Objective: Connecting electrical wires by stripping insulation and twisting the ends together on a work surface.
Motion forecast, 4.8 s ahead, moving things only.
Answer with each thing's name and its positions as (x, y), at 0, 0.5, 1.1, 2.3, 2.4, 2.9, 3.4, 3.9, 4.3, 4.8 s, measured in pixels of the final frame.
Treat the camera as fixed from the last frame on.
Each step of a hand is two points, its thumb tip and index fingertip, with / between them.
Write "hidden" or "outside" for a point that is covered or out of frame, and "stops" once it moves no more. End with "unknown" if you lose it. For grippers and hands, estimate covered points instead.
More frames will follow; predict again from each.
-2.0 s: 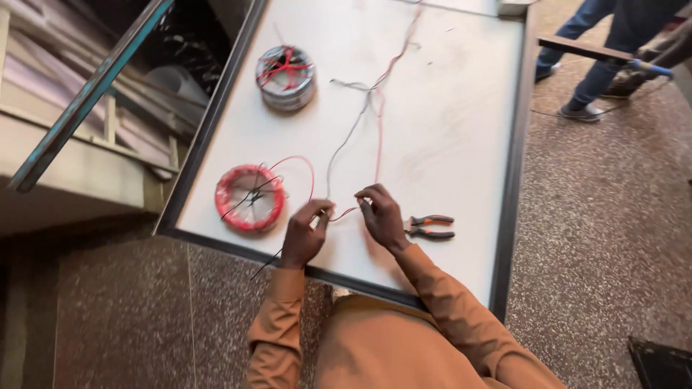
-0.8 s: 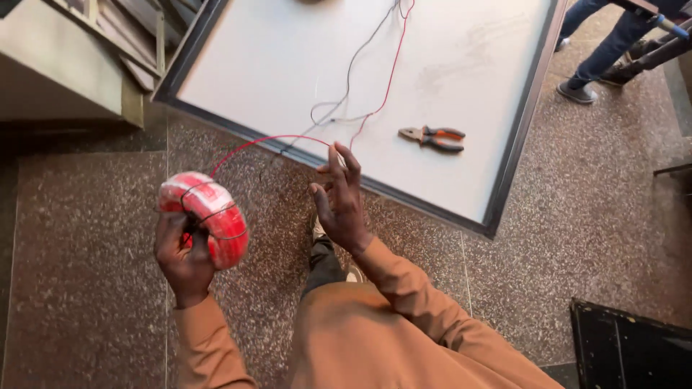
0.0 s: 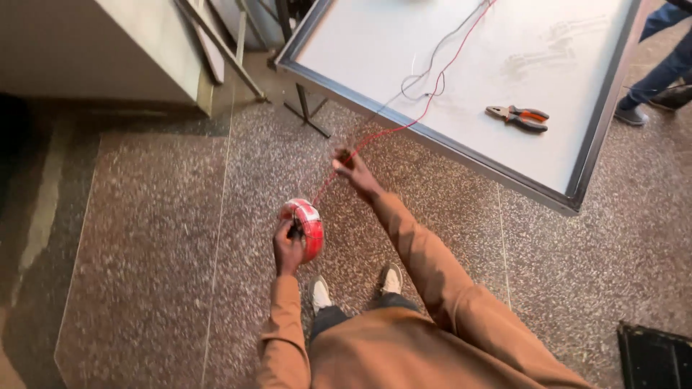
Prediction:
red wire coil: (302, 229) (297, 228) (237, 274) (327, 253) (337, 260) (378, 256) (357, 252) (334, 263) (308, 233) (259, 194)
red and black wire pair: (416, 103) (397, 110) (425, 93) (440, 104) (454, 106) (469, 121) (477, 127) (467, 94) (469, 46) (483, 92)
left hand: (298, 226)/(303, 225) (299, 229)/(304, 223) (230, 274)/(227, 256) (346, 241)/(335, 247) (353, 249)/(344, 258) (386, 229)/(381, 214) (368, 231)/(365, 230) (339, 234)/(342, 238) (326, 210)/(332, 210) (245, 170)/(254, 168)
right hand: (331, 164)/(335, 148) (324, 169)/(336, 162) (382, 117)/(365, 116) (388, 166)/(362, 178) (397, 164)/(372, 178) (413, 170)/(399, 190) (381, 222)/(370, 222) (405, 141)/(398, 117) (318, 201)/(315, 206) (558, 163)/(536, 152)

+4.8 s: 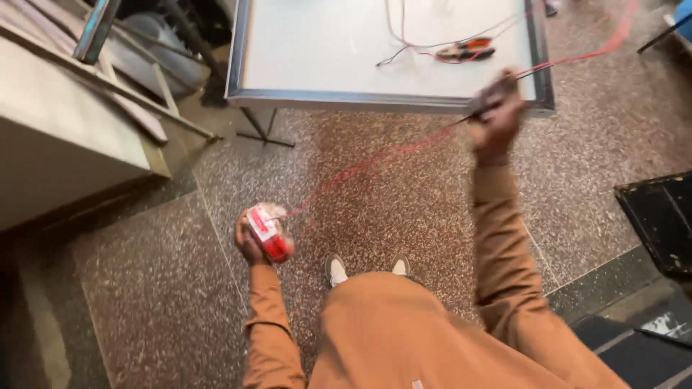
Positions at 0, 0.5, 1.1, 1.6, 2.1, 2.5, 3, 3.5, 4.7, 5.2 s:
red wire coil: (269, 232) (289, 223) (362, 240) (331, 264) (334, 309) (311, 285) (333, 150) outside outside outside
red and black wire pair: (432, 49) (438, 72) (372, 100) (322, 157) (468, 216) (430, 152) (392, 69) (417, 73) outside outside
left hand: (245, 216)/(251, 210) (311, 206)/(308, 191) (374, 226)/(381, 228) (331, 231)/(339, 244) (340, 285)/(326, 278) (306, 262)/(302, 261) (352, 151)/(347, 140) outside (445, 18)/(448, 18) outside
right hand: (526, 84)/(503, 81) (437, 101)/(422, 102) (353, 129)/(336, 127) (353, 261)/(353, 240) (477, 229)/(468, 234) (480, 157)/(476, 160) (485, 45)/(474, 50) (490, 48)/(484, 52) outside (460, 33)/(457, 19)

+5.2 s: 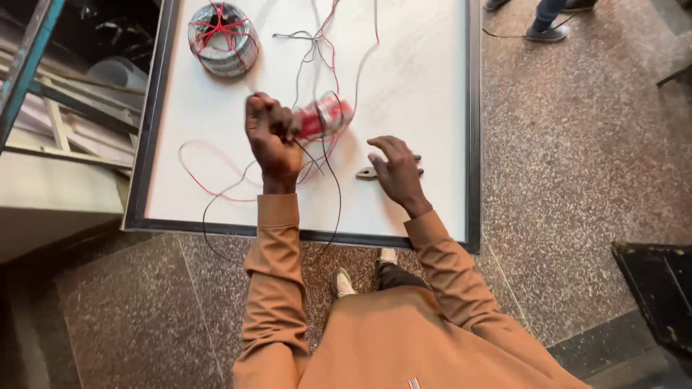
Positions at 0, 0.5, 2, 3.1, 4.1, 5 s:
red wire coil: (321, 118) (312, 143) (281, 181) (281, 181) (318, 104) (202, 97)
orange and black pliers: (387, 170) (378, 176) (278, 255) (380, 187) stops
red and black wire pair: (303, 146) (262, 168) (201, 228) (180, 192) (171, 202) (155, 199)
left hand: (252, 98)/(268, 105) (233, 160)/(247, 160) (197, 238)/(217, 237) (179, 197)/(195, 196) (132, 202)/(143, 193) (150, 199)/(162, 193)
right hand: (370, 155)/(367, 140) (388, 171)/(365, 169) (287, 267)/(272, 254) (378, 201)/(381, 175) (348, 96)/(342, 95) (234, 159)/(228, 152)

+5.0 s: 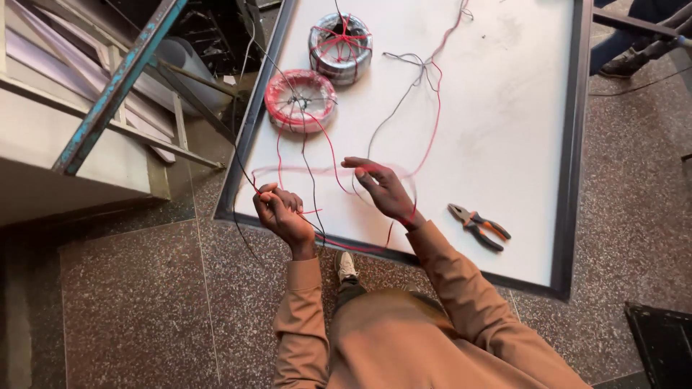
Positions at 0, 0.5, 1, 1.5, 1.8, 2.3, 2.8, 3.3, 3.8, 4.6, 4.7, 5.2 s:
orange and black pliers: (478, 226) (478, 226) (478, 226) (478, 226) (468, 217) (476, 221) (472, 225) (472, 216) (468, 216) (520, 198) (533, 185) (585, 172)
red and black wire pair: (265, 194) (349, 278) (408, 202) (408, 202) (417, 180) (423, 173) (411, 165) (409, 156) (411, 162) (348, 113) stops
left hand: (262, 194)/(272, 190) (244, 376)/(248, 362) (284, 350)/(276, 339) (379, 223)/(372, 205) (377, 228)/(372, 214) (396, 228)/(385, 202) (360, 231)/(374, 207) (347, 217)/(358, 196) (350, 221)/(368, 202) (441, 215)/(447, 208) (470, 208)/(475, 202) (593, 179)/(560, 169)
right hand: (355, 169)/(344, 160) (396, 267)/(384, 260) (408, 304)/(397, 297) (454, 233)/(469, 205) (457, 227)/(468, 208) (468, 224)/(470, 207) (477, 215)/(465, 206) (462, 223)/(470, 203) (459, 226)/(466, 204) (526, 191)/(509, 185) (536, 179)/(518, 175) (584, 204)/(571, 167)

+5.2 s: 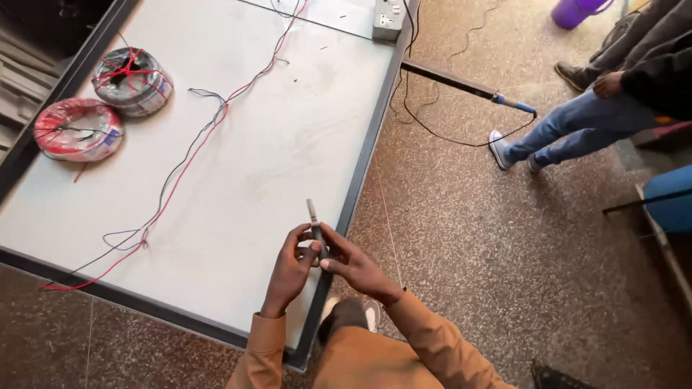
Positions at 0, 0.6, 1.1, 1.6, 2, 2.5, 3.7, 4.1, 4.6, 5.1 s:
orange and black pliers: (317, 231) (346, 101) (255, 33) (248, 29) stops
red and black wire pair: (205, 135) (205, 135) (205, 135) (205, 135) (205, 135) (205, 135) (205, 135) (205, 135) (294, 27) (307, 15)
small piece of black tape: hidden outside outside outside outside outside (336, 97) (341, 86) (347, 85) (326, 37)
left hand: (320, 240)/(311, 225) (347, 109)/(338, 101) (253, 34)/(239, 27) outside outside outside (333, 81)/(330, 81) (315, 68)/(313, 65) (299, 34)/(293, 24) (306, 22)/(305, 17)
right hand: (320, 265)/(318, 224) (360, 115)/(351, 91) outside outside outside outside (336, 75)/(329, 82) (345, 72)/(343, 77) (354, 70)/(348, 73) (334, 20)/(329, 24)

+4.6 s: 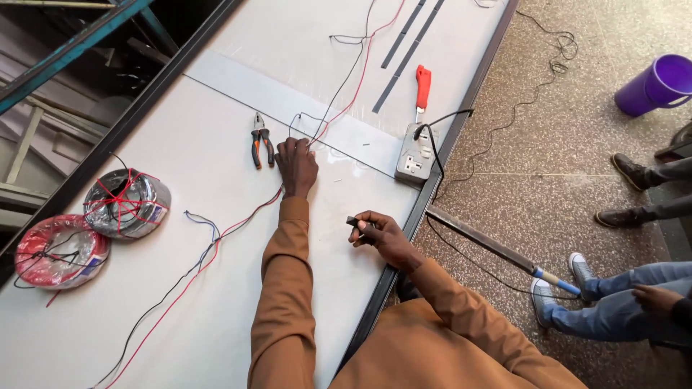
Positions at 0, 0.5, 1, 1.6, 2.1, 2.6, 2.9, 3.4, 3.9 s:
red and black wire pair: (308, 146) (311, 160) (303, 181) (312, 167) (319, 165) (317, 162) (321, 159) (318, 161) (316, 163)
small piece of black tape: (353, 221) (342, 156) (319, 156) (322, 153) (329, 153) (321, 147) (322, 147) (319, 151) (326, 154)
left hand: (312, 153)/(307, 142) (319, 151)/(318, 147) (321, 157)/(317, 141) (322, 155)/(319, 141) (321, 156)/(328, 149) (322, 159)/(326, 158) stops
right hand: (358, 223)/(352, 222) (350, 152)/(344, 152) (330, 146)/(322, 149) (329, 150)/(323, 149) (333, 152)/(332, 157) (322, 141)/(324, 147) (321, 141)/(324, 149) (335, 143)/(332, 136) (330, 149)/(332, 133)

